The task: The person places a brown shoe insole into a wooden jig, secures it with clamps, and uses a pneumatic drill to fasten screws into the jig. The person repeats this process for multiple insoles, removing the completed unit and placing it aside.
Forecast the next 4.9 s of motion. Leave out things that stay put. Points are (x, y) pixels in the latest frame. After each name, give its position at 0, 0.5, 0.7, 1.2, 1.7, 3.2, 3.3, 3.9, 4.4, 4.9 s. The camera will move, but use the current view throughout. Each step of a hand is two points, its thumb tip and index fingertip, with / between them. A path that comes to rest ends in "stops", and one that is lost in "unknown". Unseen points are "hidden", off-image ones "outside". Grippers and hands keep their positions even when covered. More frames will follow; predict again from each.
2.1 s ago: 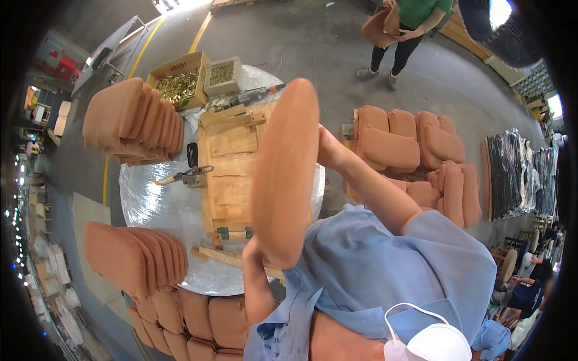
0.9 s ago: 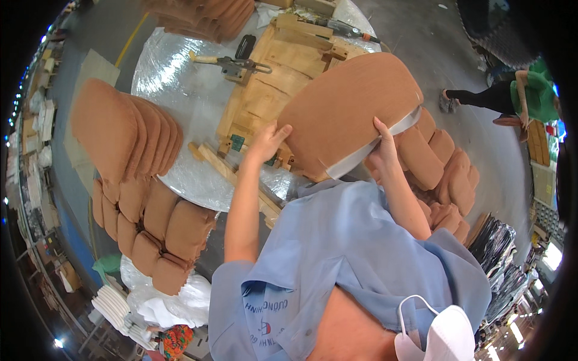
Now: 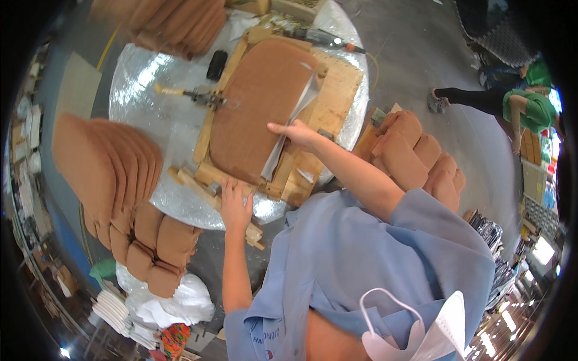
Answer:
brown upholstered pad: (260, 108) (266, 95) (256, 106) (256, 105) (251, 112) stops
straight wooden bar: hidden hidden hidden hidden (299, 126) (299, 126) (299, 126) (302, 118) (279, 140) (262, 143)
wooden flap with green hinges: (274, 37) (271, 33) (262, 41) (274, 43) (267, 46) (289, 52) stops
left hand: (250, 196)/(239, 183) (291, 96)/(278, 86) (279, 42)/(256, 42) (263, 52)/(245, 51) (283, 82)/(272, 73) (214, 132)/(199, 126) (215, 129)/(200, 125) (294, 154)/(281, 137) (270, 189)/(260, 168) (261, 192)/(248, 171)
right hand: (270, 126)/(272, 124) (287, 34)/(294, 30) (267, 48)/(274, 46) (280, 45)/(286, 45) (277, 58)/(277, 55) (265, 72)/(255, 55) (305, 103)/(302, 84) (336, 150)/(342, 139) (305, 126)/(311, 121) (307, 128)/(309, 127)

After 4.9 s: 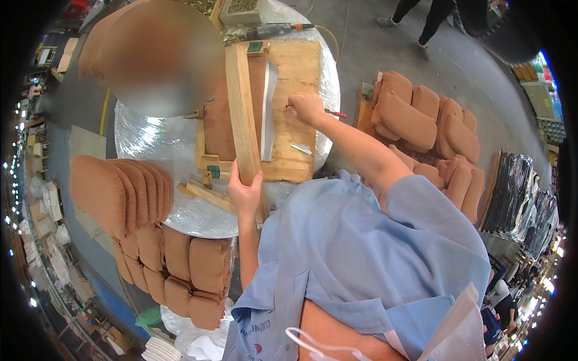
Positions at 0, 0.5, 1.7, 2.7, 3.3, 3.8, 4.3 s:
straight wooden bar: (243, 122) (263, 112) (275, 102) (269, 106) (264, 110) stops
red-handled toggle clamp: (305, 110) (307, 110) (309, 113) (293, 109) (304, 112) stops
wooden flap with green hinges: (253, 51) (253, 51) (253, 51) (253, 51) (236, 56) (222, 50) (237, 49)
left hand: (259, 171)/(242, 155) (270, 139)/(257, 124) (283, 127)/(264, 119) (278, 131)/(250, 117) (211, 156)/(198, 175) (211, 148)/(200, 157) (203, 145)/(208, 152)
right hand: (290, 109)/(293, 107) (315, 132)/(312, 123) (334, 116)/(340, 111) (278, 104)/(285, 101) (229, 55)/(236, 52) (215, 57)/(210, 51) (209, 77)/(212, 74)

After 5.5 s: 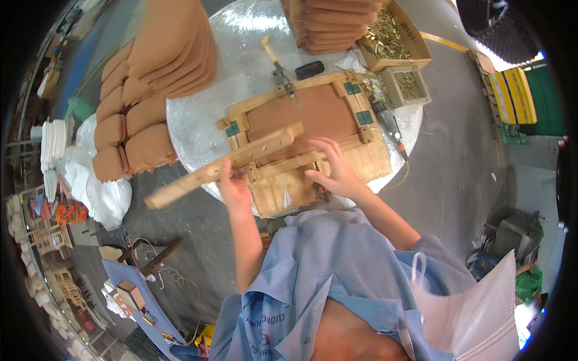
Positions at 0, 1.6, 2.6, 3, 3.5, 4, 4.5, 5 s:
curved wooden bar with holes: (228, 164) (309, 116) (298, 91) (297, 91) (293, 92) (285, 98) (282, 109) (279, 104)
left hand: (225, 162)/(222, 157) (296, 134)/(284, 119) (285, 103)/(283, 89) (290, 98)/(287, 89) (291, 102)/(287, 91) (297, 108)/(286, 96) (303, 112)/(291, 103) (303, 107)/(292, 98)
right hand: (310, 173)/(313, 144) (244, 46)/(253, 51) (244, 45)/(250, 49) (241, 45)/(248, 50) (244, 43)/(249, 47) (245, 31)/(249, 31) (257, 46)/(267, 49) (263, 49)/(270, 48)

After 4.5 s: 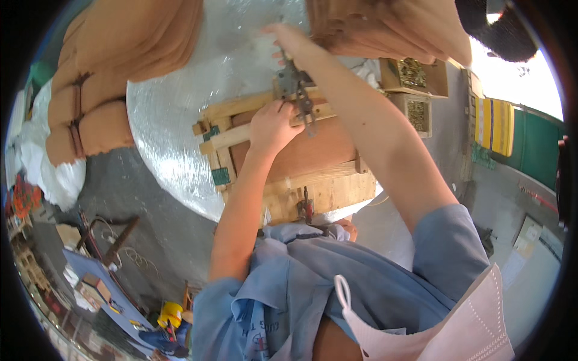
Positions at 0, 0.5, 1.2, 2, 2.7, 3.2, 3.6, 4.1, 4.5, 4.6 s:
curved wooden bar with holes: (280, 122) (278, 114) (284, 115) (291, 111) stops
small brass bracket: hidden hidden hidden hidden hidden hidden hidden (389, 126) (357, 130) (355, 127)
left hand: (301, 125)/(289, 111) (302, 119)/(292, 106) (295, 119)/(284, 102) (197, 155)/(196, 164) (194, 147)/(199, 152) stops
right hand: (263, 28)/(271, 32) (267, 31)/(274, 30) (270, 34)/(276, 48) (370, 118)/(367, 125) (366, 111)/(364, 113) (369, 101)/(370, 99) (374, 106)/(377, 103) (387, 120)/(386, 116) (358, 134)/(356, 131) (357, 136)/(357, 132)

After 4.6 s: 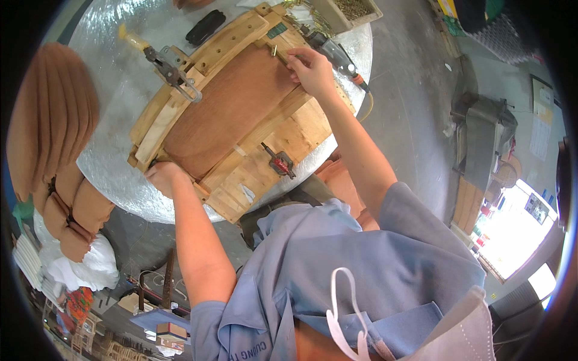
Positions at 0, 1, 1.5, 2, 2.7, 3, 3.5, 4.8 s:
small brass bracket: (275, 51) (265, 44) stops
small brass bracket: hidden hidden (207, 123) (173, 163) hidden hidden hidden hidden
left hand: (147, 173)/(158, 171) (148, 174)/(163, 173) (151, 171)/(162, 170) (153, 167)/(164, 166) (162, 151)/(169, 150) (163, 145)/(166, 145) (163, 147)/(165, 148) (155, 159)/(158, 158)
right hand: (291, 59)/(290, 55) (272, 49)/(277, 46) (214, 124)/(210, 124) (187, 152)/(182, 141) (193, 138)/(195, 126) (185, 134)/(188, 119) (185, 129)/(190, 118) (241, 135)/(241, 130)

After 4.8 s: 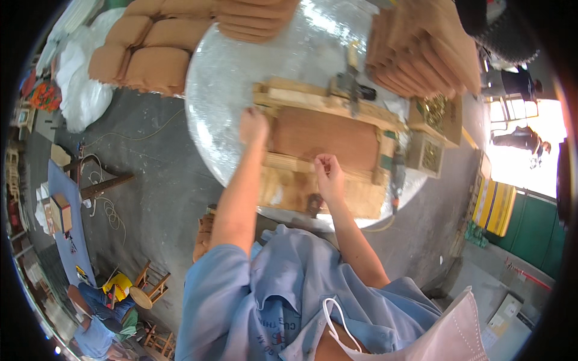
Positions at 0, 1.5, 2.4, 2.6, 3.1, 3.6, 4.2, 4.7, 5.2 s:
small brass bracket: hidden (251, 114) (251, 113) (251, 113) (250, 114) (269, 116) (269, 116) hidden hidden
left hand: (256, 106)/(253, 109) (254, 120)/(235, 120) (256, 119)/(237, 119) (257, 120)/(238, 119) (257, 119)/(237, 119) (323, 152)/(317, 146) (334, 191)/(331, 191) (324, 228)/(318, 223) (323, 225)/(317, 223)
right hand: (319, 162)/(320, 160) (382, 142)/(383, 142) (417, 161)/(420, 153) (415, 160)/(417, 156) (418, 159)/(419, 158) (390, 178)/(391, 176) (355, 198)/(356, 191) (375, 229)/(373, 225) (370, 239)/(368, 238)

